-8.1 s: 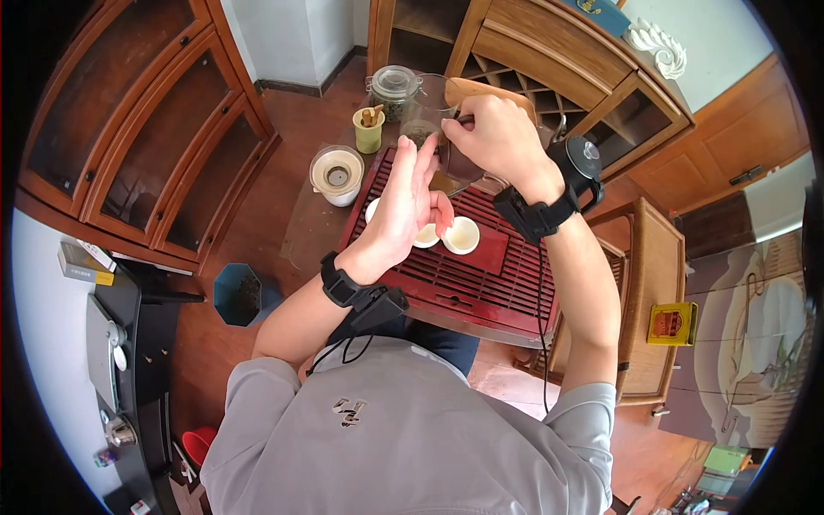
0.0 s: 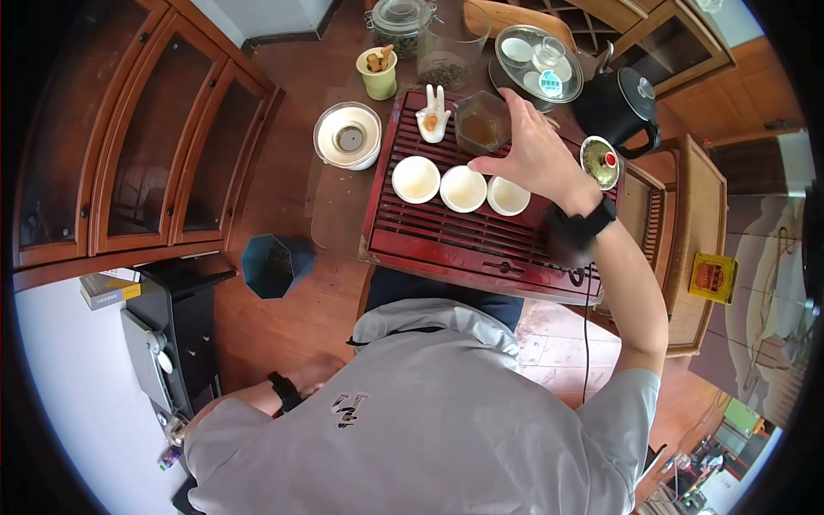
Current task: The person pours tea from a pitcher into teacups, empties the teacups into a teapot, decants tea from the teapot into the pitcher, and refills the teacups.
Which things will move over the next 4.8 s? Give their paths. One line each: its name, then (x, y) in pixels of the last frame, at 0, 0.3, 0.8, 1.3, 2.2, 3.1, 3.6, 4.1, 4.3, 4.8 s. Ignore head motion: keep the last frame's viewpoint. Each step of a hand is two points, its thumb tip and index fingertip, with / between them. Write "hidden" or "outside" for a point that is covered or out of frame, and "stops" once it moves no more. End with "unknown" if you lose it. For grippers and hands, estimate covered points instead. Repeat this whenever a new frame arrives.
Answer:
faceted glass pitcher: (482, 125) (484, 116) (529, 132) (473, 181) (454, 175) (449, 178) (508, 193) (533, 186) (521, 191) (533, 183)
right hand: (479, 164)/(509, 88) (471, 150)/(499, 95) (493, 171)/(543, 91) (455, 222)/(478, 144) (447, 217)/(455, 133) (438, 221)/(450, 143) (491, 232)/(511, 158) (517, 232)/(532, 139) (506, 235)/(518, 147) (511, 226)/(533, 149)

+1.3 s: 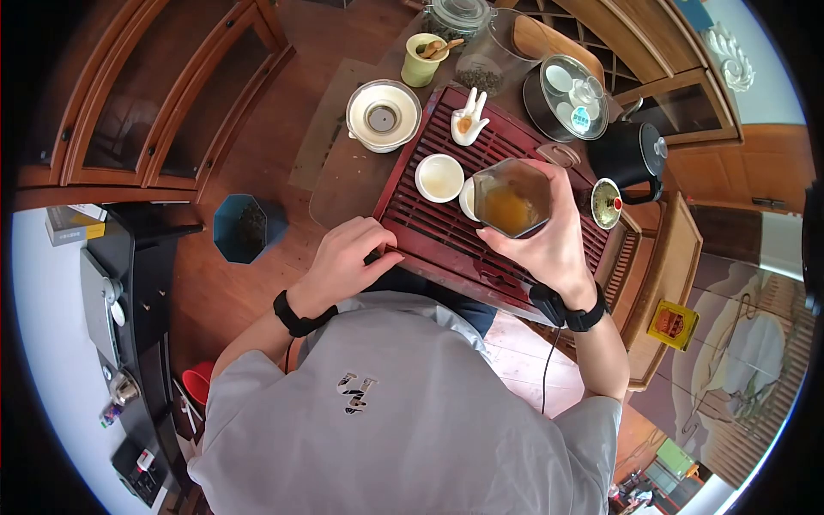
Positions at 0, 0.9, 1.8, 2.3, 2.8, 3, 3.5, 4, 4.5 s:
faceted glass pitcher: (511, 198) (501, 189) (493, 191) (537, 217) (572, 220) (555, 220) (561, 214) (571, 225) (572, 216)
left hand: (397, 255)/(388, 248) (393, 248)/(387, 247) (414, 259)/(379, 272) (414, 255)/(381, 269) (416, 256)/(382, 270) (415, 256)/(382, 270) (414, 256)/(381, 270) (413, 256)/(382, 270) (406, 270)/(370, 280)
right hand: (483, 233)/(523, 165) (481, 228)/(511, 150) (469, 229)/(501, 157) (512, 249)/(547, 185) (544, 257)/(580, 178) (530, 256)/(562, 179) (530, 247)/(568, 182) (553, 254)/(577, 190) (560, 246)/(573, 171)

